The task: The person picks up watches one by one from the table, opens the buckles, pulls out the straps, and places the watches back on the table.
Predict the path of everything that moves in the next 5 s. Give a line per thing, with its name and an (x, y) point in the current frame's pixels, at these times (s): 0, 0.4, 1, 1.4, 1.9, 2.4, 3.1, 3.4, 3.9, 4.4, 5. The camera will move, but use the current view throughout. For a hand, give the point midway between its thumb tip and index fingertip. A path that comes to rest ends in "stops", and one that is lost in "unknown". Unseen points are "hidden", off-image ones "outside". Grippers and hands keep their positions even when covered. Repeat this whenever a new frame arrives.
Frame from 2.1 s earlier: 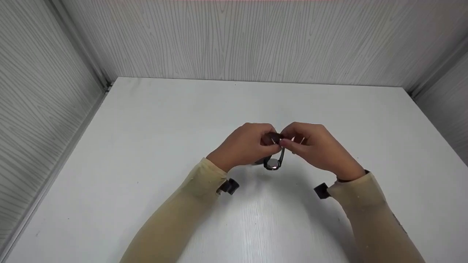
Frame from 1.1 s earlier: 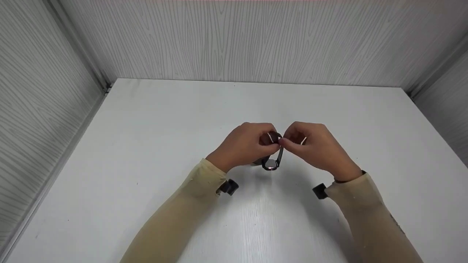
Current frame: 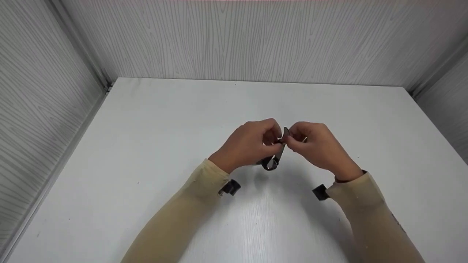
dark-strapped wristwatch with silver back: (273, 157) (270, 158) (269, 159) (269, 160) (268, 160) (267, 160) (273, 157) (273, 157) (276, 146) (277, 146) (279, 144)
left hand: (276, 141) (273, 142) (272, 144) (272, 144) (272, 145) (272, 145) (273, 143) (281, 141) (280, 133) (279, 133) (277, 126)
right hand: (284, 138) (282, 139) (277, 142) (274, 142) (274, 142) (274, 143) (280, 136) (279, 137) (279, 132) (278, 133) (282, 137)

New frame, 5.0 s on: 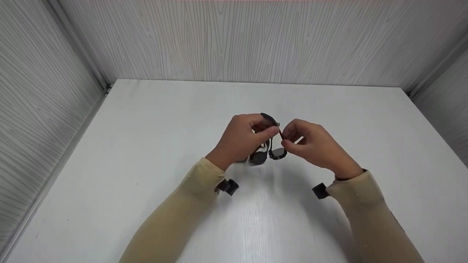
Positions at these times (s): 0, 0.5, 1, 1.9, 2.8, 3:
dark-strapped wristwatch with silver back: (277, 144) (276, 148) (276, 149) (277, 153) (278, 149) (278, 149)

